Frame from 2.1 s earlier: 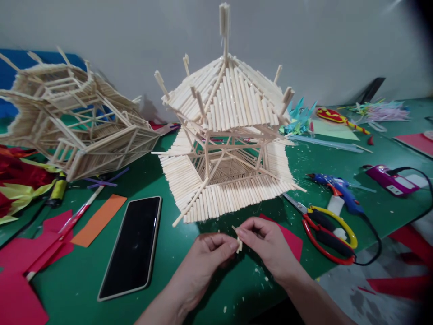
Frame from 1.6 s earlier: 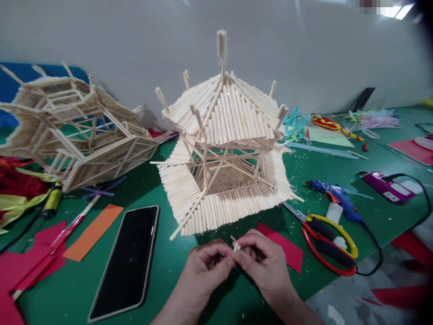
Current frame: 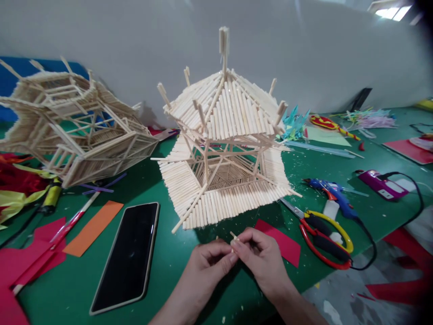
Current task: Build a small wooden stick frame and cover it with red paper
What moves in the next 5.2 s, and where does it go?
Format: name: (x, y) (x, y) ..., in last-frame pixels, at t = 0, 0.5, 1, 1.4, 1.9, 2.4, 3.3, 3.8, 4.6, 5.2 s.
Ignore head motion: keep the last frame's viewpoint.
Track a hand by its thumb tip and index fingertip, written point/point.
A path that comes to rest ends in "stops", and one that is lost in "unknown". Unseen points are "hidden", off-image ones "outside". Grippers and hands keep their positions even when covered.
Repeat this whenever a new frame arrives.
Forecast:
pair of short wooden sticks: (233, 250) (238, 258) (251, 278) (236, 258) (214, 242) (213, 242) (216, 247) (214, 246) (200, 236) (213, 248)
short wooden stick: (234, 236) (234, 236) (234, 236) (234, 236) (234, 236) (228, 246) (215, 254) (211, 251) (199, 241) (210, 255)
short wooden stick: (217, 238) (217, 238) (217, 238) (217, 238) hidden hidden hidden hidden hidden (216, 254)
left hand: (241, 254)/(245, 252) (248, 263)/(253, 273) (262, 282)/(265, 291) (243, 263)/(243, 274) (218, 242)/(219, 245) (218, 243)/(219, 245) (221, 250)/(219, 254) (219, 246)/(217, 253) (207, 238)/(203, 248) (217, 249)/(213, 258)
right hand: (233, 244)/(237, 251) (240, 251)/(241, 258) (253, 273)/(253, 284) (253, 250)/(248, 247) (242, 238)/(239, 242) (230, 240)/(228, 236) (221, 241)/(220, 243) (226, 231)/(217, 234) (218, 247)/(218, 250) (219, 245)/(217, 237)

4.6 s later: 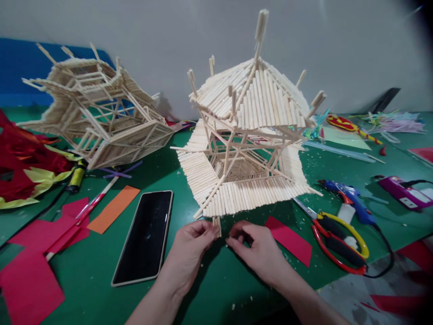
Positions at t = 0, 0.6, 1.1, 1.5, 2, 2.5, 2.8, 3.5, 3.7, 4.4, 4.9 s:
pair of short wooden sticks: (215, 225) (227, 237) (227, 237) (226, 234) (226, 236) (226, 235) (228, 234) (230, 241) (231, 242) (231, 241) (229, 237)
short wooden stick: (219, 227) (230, 240) (230, 240) (229, 237) (230, 238) (230, 238) (231, 235) (234, 238) (235, 240) (242, 228) (246, 245)
short wooden stick: hidden (234, 242) (233, 241) (232, 238) (233, 239) (233, 239) (239, 241) hidden hidden hidden (253, 245)
left hand: (221, 227)/(217, 236) (231, 238)/(227, 246) (233, 239)/(228, 244) (233, 236)/(232, 241) (233, 236)/(232, 241) (231, 237)/(229, 242) (232, 239)/(227, 247) (231, 243)/(234, 251) (232, 244)/(234, 251) (234, 243)/(233, 256) (235, 237)/(227, 248)
right hand: (231, 237)/(231, 240) (233, 235)/(231, 227) (232, 235)/(233, 225) (233, 236)/(235, 224) (234, 236)/(234, 225) (234, 233)/(233, 226) (239, 229)/(237, 230) (243, 241)/(230, 241) (240, 244)/(232, 246) (251, 226)/(245, 231) (247, 233)/(241, 228)

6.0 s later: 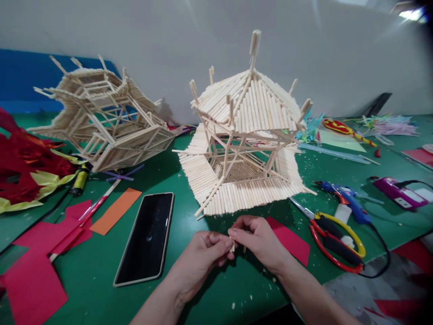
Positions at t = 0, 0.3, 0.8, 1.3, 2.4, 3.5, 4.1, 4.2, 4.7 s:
pair of short wooden sticks: (232, 245) (232, 245) (231, 242) (231, 235) hidden (234, 229) stops
short wooden stick: (252, 243) (252, 243) (252, 243) (252, 243) (252, 243) (252, 243) (253, 236) stops
left hand: (235, 240)/(237, 252) (234, 238)/(236, 250) (235, 242)/(237, 247) (239, 244)/(243, 242) (230, 256)/(240, 245) (233, 255)/(241, 238) (233, 253)/(241, 238) (234, 253)/(241, 238) (231, 251)/(238, 236)
right hand: (229, 232)/(232, 238) (229, 232)/(230, 235) (230, 233)/(230, 237) (232, 238)/(228, 235) (232, 225)/(233, 231) (258, 220)/(255, 221) (257, 241)/(258, 244) (258, 239)/(259, 242) (258, 236)/(256, 240)

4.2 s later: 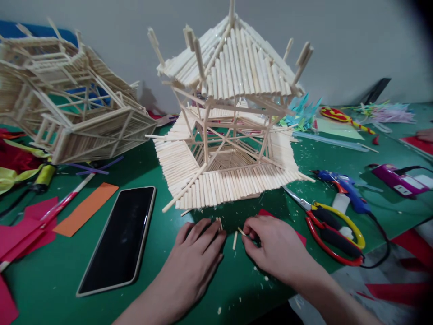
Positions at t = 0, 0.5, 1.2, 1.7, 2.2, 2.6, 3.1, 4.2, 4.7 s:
short wooden stick: (235, 240) (235, 240) (235, 240) (235, 240) (233, 239) (237, 245) (230, 243) (227, 240) (225, 241)
short wooden stick: (241, 232) (242, 229) (243, 232) (235, 230) (210, 219) (228, 238) (227, 243) (225, 237) (223, 238)
left hand: (220, 253)/(229, 235) (217, 250)/(225, 233) (215, 249)/(224, 245) (234, 236)/(239, 245) (213, 227)/(216, 229) (230, 240)/(233, 254) (230, 241)/(232, 254) (227, 237)/(232, 249) (226, 234)/(230, 246)
right hand: (249, 235)/(249, 239) (248, 232)/(246, 236) (246, 223)/(242, 227) (239, 227)/(231, 225) (235, 246)/(234, 238) (240, 234)/(241, 235) (232, 237)/(231, 234) (221, 225)/(227, 231) (221, 226)/(224, 230)

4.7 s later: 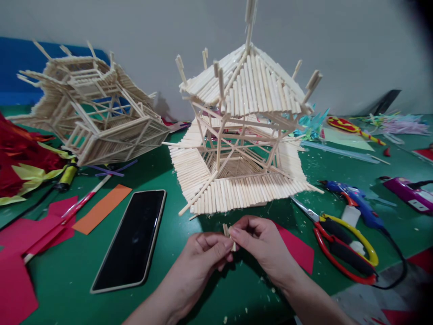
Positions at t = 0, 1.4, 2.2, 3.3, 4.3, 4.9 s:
red and yellow scissors: (336, 241) (336, 241) (336, 241) (332, 231) (309, 263) (298, 275)
short wooden stick: (234, 246) (237, 242) hidden (248, 230) (242, 227) (246, 233)
short wooden stick: (232, 244) (234, 242) hidden (244, 230) (238, 226) (242, 231)
left hand: (235, 240)/(239, 252) (240, 242)/(245, 241) (253, 257)/(264, 258) (251, 234)/(255, 244) (243, 233)/(239, 231) (248, 238)/(246, 237)
right hand: (231, 232)/(233, 235) (237, 246)/(234, 247) (245, 249)/(241, 250) (339, 225)/(336, 221) (333, 311)/(306, 263) (313, 308)/(291, 257)

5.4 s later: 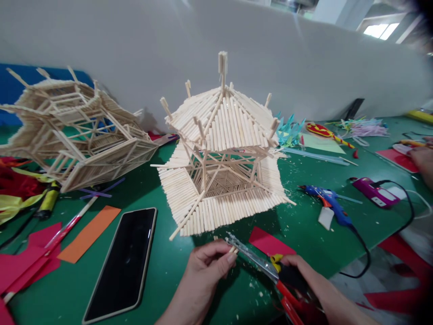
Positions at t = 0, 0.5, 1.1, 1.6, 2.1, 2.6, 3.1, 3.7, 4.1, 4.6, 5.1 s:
red and yellow scissors: (282, 282) (281, 284) (278, 300) (283, 297) (288, 294) (288, 287) (287, 285) (286, 282) (283, 281) (285, 285) (294, 273)
short wooden stick: (235, 252) (234, 253) (238, 260) (238, 259) (244, 262) hidden hidden hidden hidden hidden (248, 263)
short wooden stick: (231, 249) (230, 252) (234, 257) (233, 255) (238, 256) (237, 259) hidden hidden hidden hidden (240, 255)
left hand: (238, 256)/(236, 255) (236, 257)/(233, 254) (239, 261)/(238, 260) (238, 260)/(238, 262) (241, 262)/(243, 265) (243, 264)/(248, 263) (245, 264)/(249, 273) (243, 261)/(247, 266) (243, 263)/(248, 269) (245, 265)/(253, 273) (244, 259)/(248, 268)
right hand: (302, 321)/(278, 266) (291, 293)/(275, 270) (285, 310)/(268, 289) unknown

